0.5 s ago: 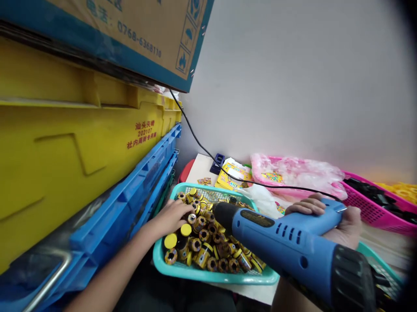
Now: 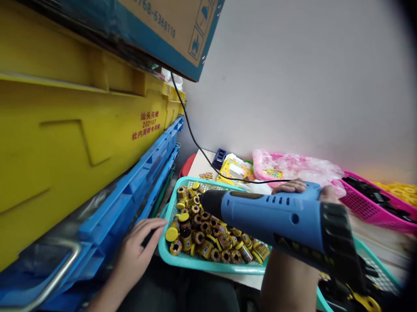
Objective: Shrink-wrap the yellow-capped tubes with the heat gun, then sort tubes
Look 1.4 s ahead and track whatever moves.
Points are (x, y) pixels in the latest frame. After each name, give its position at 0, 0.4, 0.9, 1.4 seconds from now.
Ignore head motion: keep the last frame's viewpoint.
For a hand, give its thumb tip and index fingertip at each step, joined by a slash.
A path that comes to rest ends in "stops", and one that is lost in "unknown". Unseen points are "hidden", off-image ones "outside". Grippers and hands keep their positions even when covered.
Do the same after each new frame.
blue heat gun: (275, 207) (259, 188) (239, 166) (237, 162)
left hand: (161, 228)/(167, 225) (144, 266)/(149, 260) (148, 267)/(152, 260) unknown

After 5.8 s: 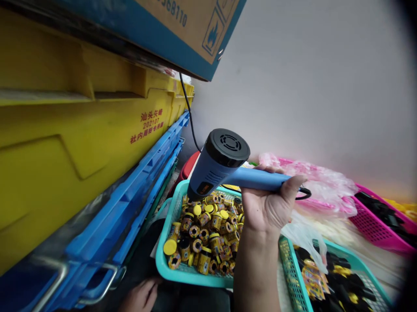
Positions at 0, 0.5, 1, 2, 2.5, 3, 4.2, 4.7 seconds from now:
blue heat gun: (223, 166) (240, 170) (222, 168) (233, 174) (220, 180) (222, 194) (278, 223) (267, 188)
right hand: (305, 172)/(284, 175) (317, 183)/(302, 187) (293, 177)/(278, 179) (291, 179)/(292, 187) (277, 178)/(279, 183) (290, 181)/(281, 187) (363, 237)/(348, 242) (355, 219)/(336, 223)

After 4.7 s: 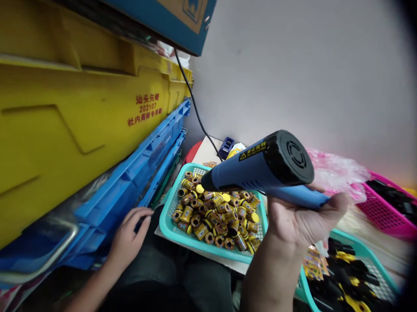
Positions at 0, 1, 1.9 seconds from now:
blue heat gun: (262, 168) (252, 184) hidden
left hand: (149, 218)/(152, 214) (156, 261)/(156, 263) (155, 262)/(155, 263)
right hand: (349, 193)/(329, 198) (297, 197)/(298, 198) unknown

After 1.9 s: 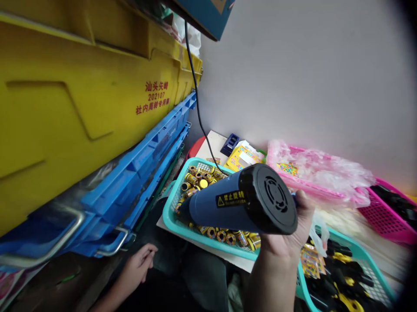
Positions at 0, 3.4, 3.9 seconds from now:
left hand: (156, 252)/(156, 253) (174, 210)/(168, 212) (181, 218)/(186, 219)

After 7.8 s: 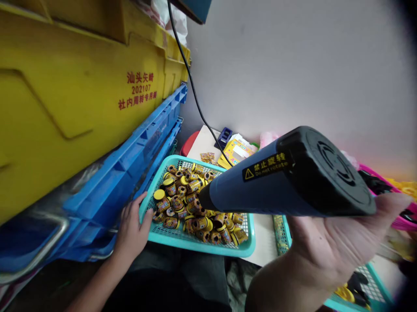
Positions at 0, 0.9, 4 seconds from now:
blue heat gun: (287, 180) (283, 188) (322, 217)
left hand: (149, 209)/(147, 194) (149, 209)/(146, 195) (185, 226)/(185, 228)
right hand: (406, 188)/(368, 192) (388, 192)/(359, 189) outside

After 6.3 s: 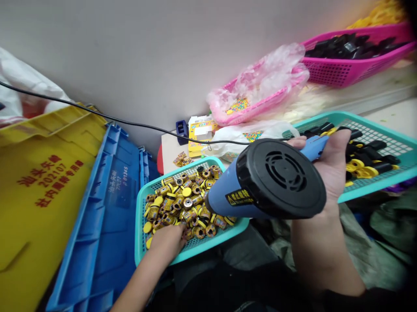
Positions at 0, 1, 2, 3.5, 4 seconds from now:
blue heat gun: (267, 180) (228, 160) (245, 160) (242, 156) (249, 161)
left hand: (184, 237)/(185, 232) (142, 238)/(140, 228) (161, 235)/(155, 223) (164, 206)/(162, 196) (163, 205)/(164, 198)
right hand: (348, 123)/(306, 140) (294, 124)/(268, 132) (297, 121)/(274, 124) (306, 132)/(282, 135) (315, 131)/(292, 133)

